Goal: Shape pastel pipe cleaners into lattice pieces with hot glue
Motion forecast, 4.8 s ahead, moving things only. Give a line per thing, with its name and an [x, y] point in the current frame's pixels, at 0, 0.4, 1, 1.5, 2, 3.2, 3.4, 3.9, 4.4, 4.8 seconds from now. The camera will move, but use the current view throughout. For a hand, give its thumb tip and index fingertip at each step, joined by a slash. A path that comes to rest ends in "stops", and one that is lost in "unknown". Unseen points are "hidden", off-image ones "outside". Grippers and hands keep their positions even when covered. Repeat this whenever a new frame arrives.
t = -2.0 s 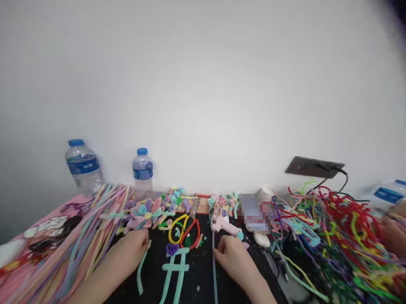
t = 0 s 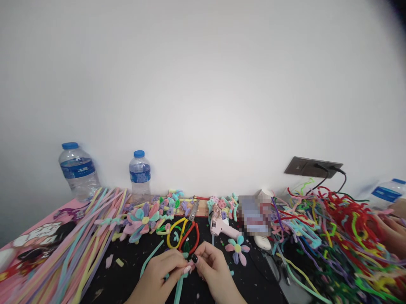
pink hot glue gun: [221, 226] [221, 226] [221, 226] [221, 226] [221, 226] [220, 226] [220, 224] [232, 218] [226, 241] [215, 250]
short pink pipe cleaner piece: [191, 264] [192, 270] [193, 260] [191, 272] [190, 266] [177, 247] stops
left hand: [186, 264]/[186, 279] [186, 268]/[187, 284] [189, 256]/[189, 269] [191, 265]/[178, 288] [188, 258]/[186, 275] [177, 243]/[181, 250] [175, 242]/[179, 250] [176, 241]/[179, 254] [176, 241]/[179, 256] [178, 244]/[175, 263]
right hand: [194, 255]/[196, 261] [192, 259]/[197, 270] [200, 253]/[199, 266] [196, 264]/[197, 277] [199, 260]/[200, 273] [232, 237]/[230, 219] [232, 234]/[228, 218] [235, 229]/[238, 214] [217, 245]/[216, 236] [208, 263]/[207, 253]

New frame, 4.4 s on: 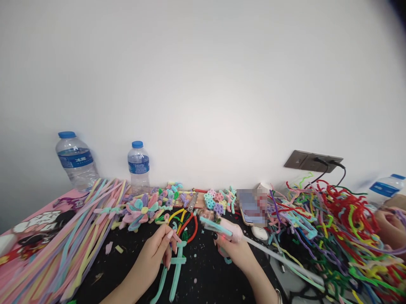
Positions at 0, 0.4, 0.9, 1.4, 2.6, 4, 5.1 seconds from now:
pink hot glue gun: [223, 230] [212, 238] [213, 236] [212, 238] [213, 237] [213, 236] [217, 230]
short pink pipe cleaner piece: [175, 237] [174, 238] [176, 235] [176, 237] [175, 236] hidden [161, 244]
left hand: [175, 230]/[177, 244] [176, 233]/[173, 250] [177, 231]/[175, 241] [176, 234]/[175, 238] [174, 232]/[176, 233] [174, 236]/[177, 237] [141, 234]/[140, 241]
right hand: [215, 234]/[214, 226] [206, 251]/[205, 242] [205, 249]/[207, 246] [206, 250]/[206, 245] [207, 252]/[206, 243] [207, 249]/[206, 237] [209, 239]/[209, 230]

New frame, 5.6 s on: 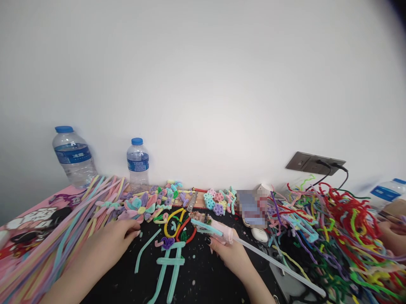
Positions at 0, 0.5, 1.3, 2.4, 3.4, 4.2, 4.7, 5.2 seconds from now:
pink hot glue gun: [217, 231] [231, 228] [255, 223] [249, 222] [209, 235] stops
mint green pipe cleaner strip: [144, 247] [146, 246] [216, 230] [180, 211] [173, 233] [173, 238] stops
left hand: [138, 231]/[142, 231] [149, 237]/[146, 244] [220, 256]/[225, 231] [181, 203]/[186, 202] [172, 235]/[173, 236] [173, 239]/[174, 242] stops

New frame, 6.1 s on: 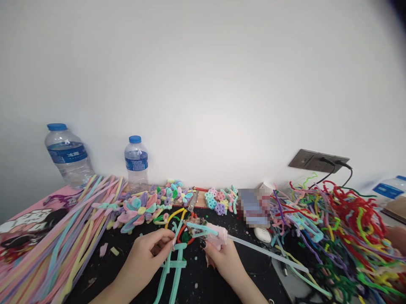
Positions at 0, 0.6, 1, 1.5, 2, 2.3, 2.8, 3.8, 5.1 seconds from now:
pink hot glue gun: [213, 233] [214, 226] [215, 225] [214, 225] [213, 225] [213, 225] [216, 224] [216, 229] [211, 243]
short pink pipe cleaner piece: [158, 250] [158, 250] [158, 250] [158, 250] [158, 250] [159, 251] [162, 237] [176, 240] [174, 232]
mint green pipe cleaner strip: [174, 239] [170, 233] [164, 228] [156, 237] [132, 256] [124, 276] stops
left hand: [175, 240]/[177, 244] [170, 231]/[170, 232] [165, 224]/[164, 221] [158, 232]/[161, 236] [136, 248]/[128, 250] [155, 246]/[158, 248] [163, 236]/[162, 239] [173, 236]/[179, 235] [177, 237]/[173, 238]
right hand: [202, 241]/[202, 246] [220, 236]/[217, 218] [227, 237]/[223, 216] [225, 238]/[221, 218] [225, 240]/[220, 219] [224, 239]/[220, 217] [220, 234]/[217, 216] [215, 242]/[210, 240] [203, 253]/[201, 247]

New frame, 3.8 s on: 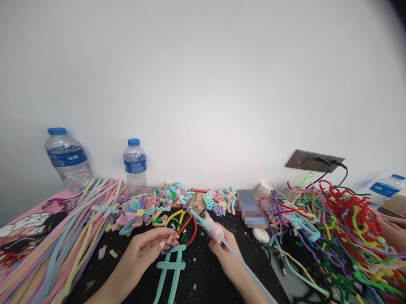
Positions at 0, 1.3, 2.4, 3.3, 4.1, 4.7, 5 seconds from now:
pink hot glue gun: [213, 230] [209, 243] [207, 241] [208, 241] [210, 228] stops
short pink pipe cleaner piece: [174, 241] [172, 233] [173, 235] [173, 235] [172, 231] [188, 265] [186, 268]
left hand: [171, 237]/[177, 236] [175, 238]/[171, 239] [177, 238]/[172, 240] [177, 238]/[171, 243] [174, 238]/[171, 237] [190, 268]/[186, 281] [190, 273]/[187, 288]
right hand: [213, 242]/[208, 240] [201, 254]/[199, 248] [198, 251]/[191, 242] [199, 250]/[192, 248] [220, 239]/[216, 218] [198, 255]/[194, 262] [193, 262]/[188, 274]

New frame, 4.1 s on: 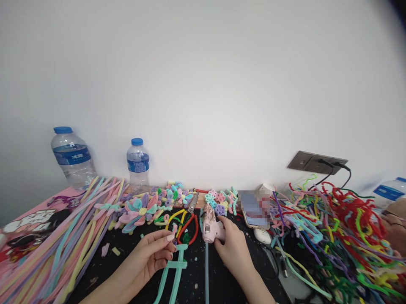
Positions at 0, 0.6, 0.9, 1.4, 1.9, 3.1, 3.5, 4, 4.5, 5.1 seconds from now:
short pink pipe cleaner piece: [174, 230] [190, 263] [189, 267] [187, 255] [187, 258] [187, 258] [186, 251] [186, 251] [188, 260] [188, 262]
left hand: [176, 236]/[173, 235] [192, 267]/[188, 279] [192, 271]/[189, 286] [181, 265]/[190, 263] [182, 262]/[191, 263] [179, 265]/[191, 266] [185, 253]/[185, 266] [188, 251]/[187, 263] [188, 259]/[181, 273] [187, 262]/[181, 274]
right hand: [221, 238]/[218, 218] [200, 254]/[196, 261] [195, 261]/[190, 273] [199, 258]/[187, 258] [196, 258]/[185, 257] [195, 259]/[185, 258] [200, 254]/[192, 254] [195, 259]/[189, 250] [195, 260]/[189, 259] [193, 261]/[187, 264]

